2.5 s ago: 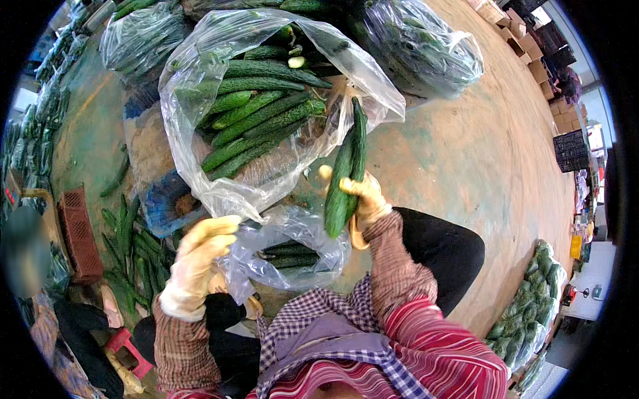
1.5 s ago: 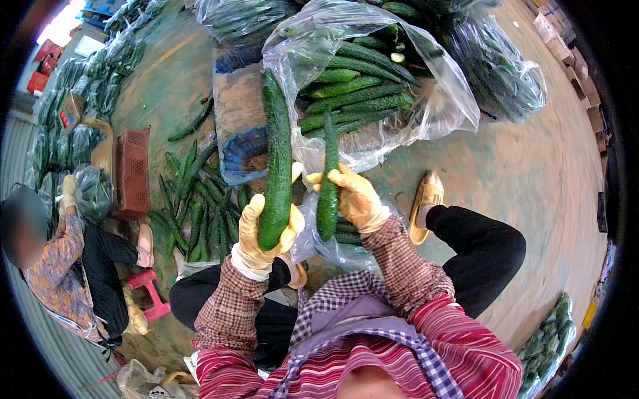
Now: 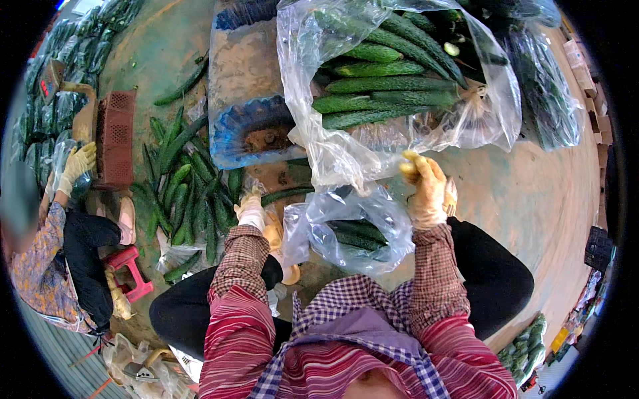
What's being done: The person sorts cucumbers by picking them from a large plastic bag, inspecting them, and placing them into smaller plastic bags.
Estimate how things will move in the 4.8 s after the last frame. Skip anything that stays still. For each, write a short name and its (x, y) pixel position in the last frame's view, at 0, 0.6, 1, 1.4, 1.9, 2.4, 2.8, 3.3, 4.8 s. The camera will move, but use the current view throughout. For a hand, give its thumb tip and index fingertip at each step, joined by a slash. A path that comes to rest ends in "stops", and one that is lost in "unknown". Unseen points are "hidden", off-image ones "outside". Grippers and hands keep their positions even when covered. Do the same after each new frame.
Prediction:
long thick cucumber: hidden hidden hidden (401, 107) (378, 102) (410, 137) (384, 178) (346, 189) hidden
straight green cucumber: hidden hidden hidden hidden (377, 117) (387, 160) (328, 199) (265, 197) hidden
left hand: (259, 203)/(257, 192) (160, 178)/(151, 169) (277, 189)/(269, 152) (311, 183)/(315, 146) (316, 188)/(323, 155) (330, 175)/(328, 139) (302, 161)/(332, 145) (211, 159)/(253, 150) (303, 169)/(317, 150)
right hand: (420, 158)/(410, 156) (442, 99)/(442, 105) (425, 103)/(433, 105) (419, 131)/(435, 121) (397, 114)/(415, 93) (422, 209)/(394, 195) (383, 246)/(337, 212) (379, 203)/(334, 183) (412, 141)/(414, 112)

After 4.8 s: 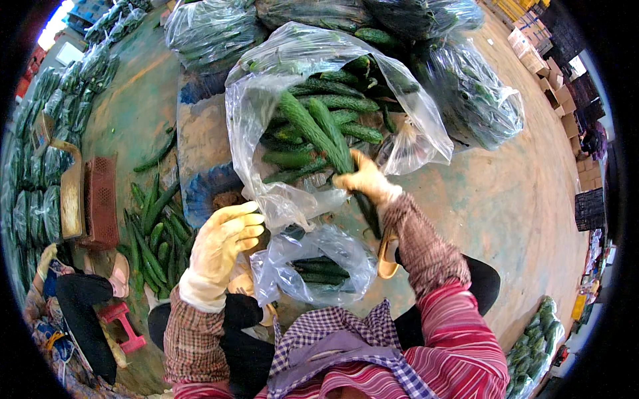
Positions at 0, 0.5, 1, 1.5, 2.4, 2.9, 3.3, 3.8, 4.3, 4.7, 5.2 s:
small clear plastic bag: (316, 266) (316, 266) (316, 266) (316, 266) (316, 266) (294, 274) (305, 277) (310, 268) (308, 271) (240, 298) (240, 298)
straight green cucumber: (318, 138) (237, 232) (229, 243) (235, 247) (344, 217) (296, 273) hidden hidden hidden hidden hidden
bumpy green cucumber: (339, 150) (297, 227) (285, 226) (256, 249) (374, 214) (296, 264) (310, 271) hidden hidden hidden hidden
thick bumpy cucumber: hidden hidden hidden hidden (320, 162) (320, 162) (320, 162) (325, 164) (321, 185) (260, 220) (253, 247)
left hand: (237, 222)/(250, 207) (221, 205)/(242, 186) (193, 215)/(243, 190) (227, 231)/(253, 209) (281, 249)/(231, 206) (240, 255)/(238, 260) (242, 279)/(229, 266) (251, 279)/(246, 249) (231, 268)/(223, 253) (263, 238)/(218, 169) (179, 203)/(192, 186)
right hand: (337, 183)/(338, 157) (311, 223)/(274, 230) (299, 228)/(274, 211) (281, 257)/(267, 218) (336, 243)/(329, 213) (319, 281)/(317, 258) (301, 204)/(306, 203) (342, 168)/(339, 153) (348, 201)/(318, 221) (293, 261)/(282, 245) (292, 259)/(276, 282)

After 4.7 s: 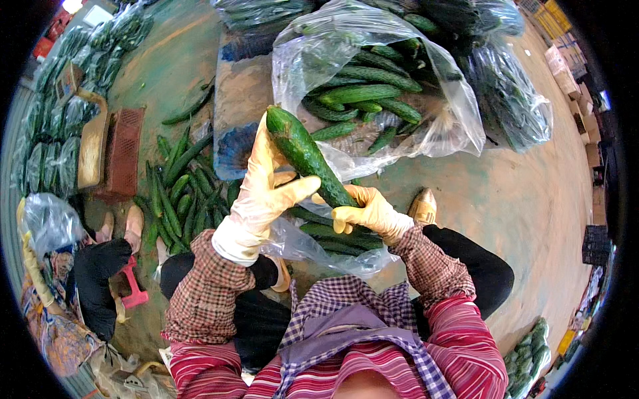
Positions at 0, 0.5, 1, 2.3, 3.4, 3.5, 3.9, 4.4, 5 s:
small clear plastic bag: (329, 241) (329, 241) (329, 241) (328, 228) stops
thick bumpy cucumber: (313, 167) (302, 192) (294, 186) (334, 228) hidden hidden hidden hidden hidden
curved green cucumber: (359, 94) (359, 94) (359, 94) (359, 94) (236, 170) (190, 185) (189, 159) hidden hidden
large dark cucumber: hidden hidden hidden hidden (378, 100) (378, 100) (371, 104) (378, 90) (319, 120)
left hand: (315, 183)/(276, 112) (230, 140)/(243, 127) (266, 161)/(269, 137) (261, 200)/(257, 191) (211, 190)/(206, 173) (187, 207)/(165, 192) (326, 128)/(328, 115) (275, 65)/(271, 46) (329, 128)/(324, 101)
right hand: (333, 216)/(322, 201) (337, 211)/(311, 236) (325, 188)/(284, 228) (343, 200)/(346, 195) (274, 154)/(272, 156) (310, 118)/(309, 115) (388, 99)/(413, 91) (391, 114)/(407, 121) (348, 110)/(357, 74)

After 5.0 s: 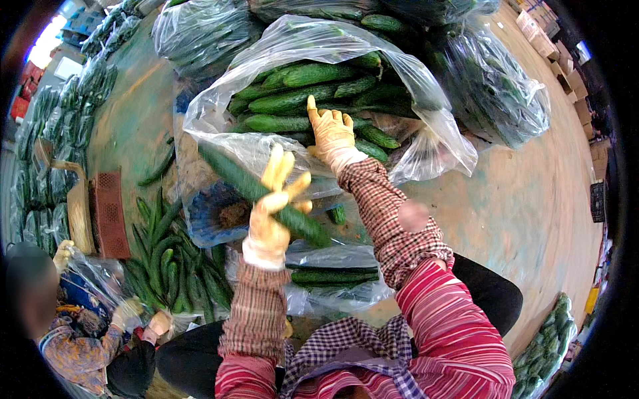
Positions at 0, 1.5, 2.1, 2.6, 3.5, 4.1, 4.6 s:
large dark cucumber: (263, 195) (151, 318) (145, 298) (156, 290) (138, 306) (174, 295) (247, 243)
slender green cucumber: (280, 124) (281, 215) hidden hidden hidden hidden hidden
tapered bumpy cucumber: hidden hidden hidden hidden (292, 124) (291, 206) (270, 234)
left hand: (281, 195)/(274, 155) (149, 292)/(169, 254) (149, 292)/(169, 259) (167, 288)/(184, 256) (143, 294)/(160, 257) (200, 288)/(204, 234) (264, 282)/(251, 236)
right hand: (312, 147)/(313, 103) (284, 222)/(262, 210) (301, 140)/(312, 120) (314, 152)/(321, 114) (267, 137)/(294, 135) (317, 269)/(273, 226) (263, 286)/(261, 239)

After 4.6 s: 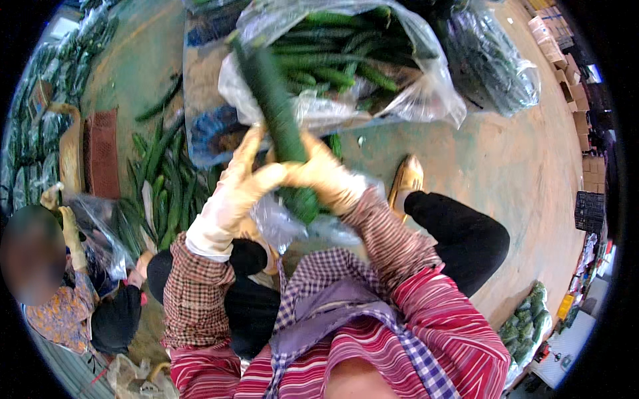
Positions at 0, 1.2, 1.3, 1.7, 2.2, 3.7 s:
long thick cucumber: (287, 58) (287, 58) (294, 59) (309, 97) (280, 136) (314, 187)
long tapered cucumber: hidden hidden hidden (317, 70) (317, 70) (219, 180)
thin curved cucumber: hidden hidden hidden hidden (284, 66) (249, 120)
left hand: (277, 175)/(266, 135) (260, 233)/(271, 209) (261, 219)/(272, 188) (259, 189)/(240, 156) (254, 216)/(240, 177) (222, 171)/(229, 144)
right hand: (275, 178)/(276, 138) (317, 73)/(317, 52) (318, 71)/(321, 51) (337, 97)/(313, 122) (292, 149)/(280, 171) (264, 144)/(268, 148)

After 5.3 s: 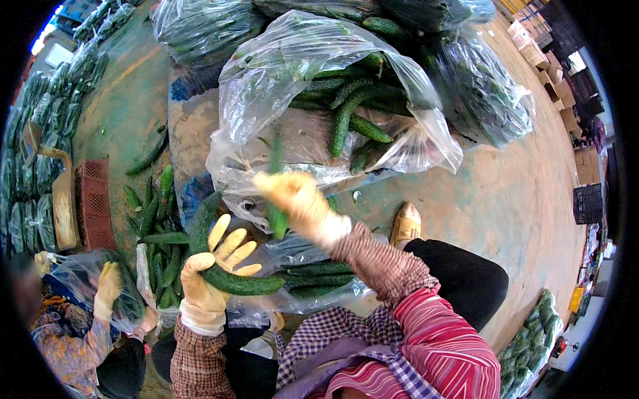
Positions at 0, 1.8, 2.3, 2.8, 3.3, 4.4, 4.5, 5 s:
strongly curved cucumber: (212, 269) (151, 238) hidden hidden hidden hidden hidden hidden
curved bumpy cucumber: (349, 108) (367, 174) (179, 254) (152, 231) (152, 231) hidden hidden hidden
long straight cucumber: hidden (327, 116) (327, 116) (310, 182) (219, 241) (174, 271) (183, 271) (217, 288)
light green cucumber: hidden (305, 113) (305, 113) (305, 113) (321, 115) hidden hidden hidden
thick green cucumber: hidden hidden hidden hidden hidden (324, 119) (326, 119) (326, 223)
left hand: (204, 262)/(225, 221) (230, 246)/(238, 225) (147, 243)/(158, 233) (257, 235)/(260, 217) (226, 246)/(248, 215) (164, 261)/(183, 222) (169, 261)/(193, 222) (218, 267)/(229, 225)
right hand: (263, 197)/(259, 200) (397, 206)/(357, 202) (296, 154)/(308, 139) (293, 249)/(300, 212) (315, 103)/(312, 107) (295, 123)/(305, 132) (300, 121)/(302, 126) (346, 237)/(289, 227)

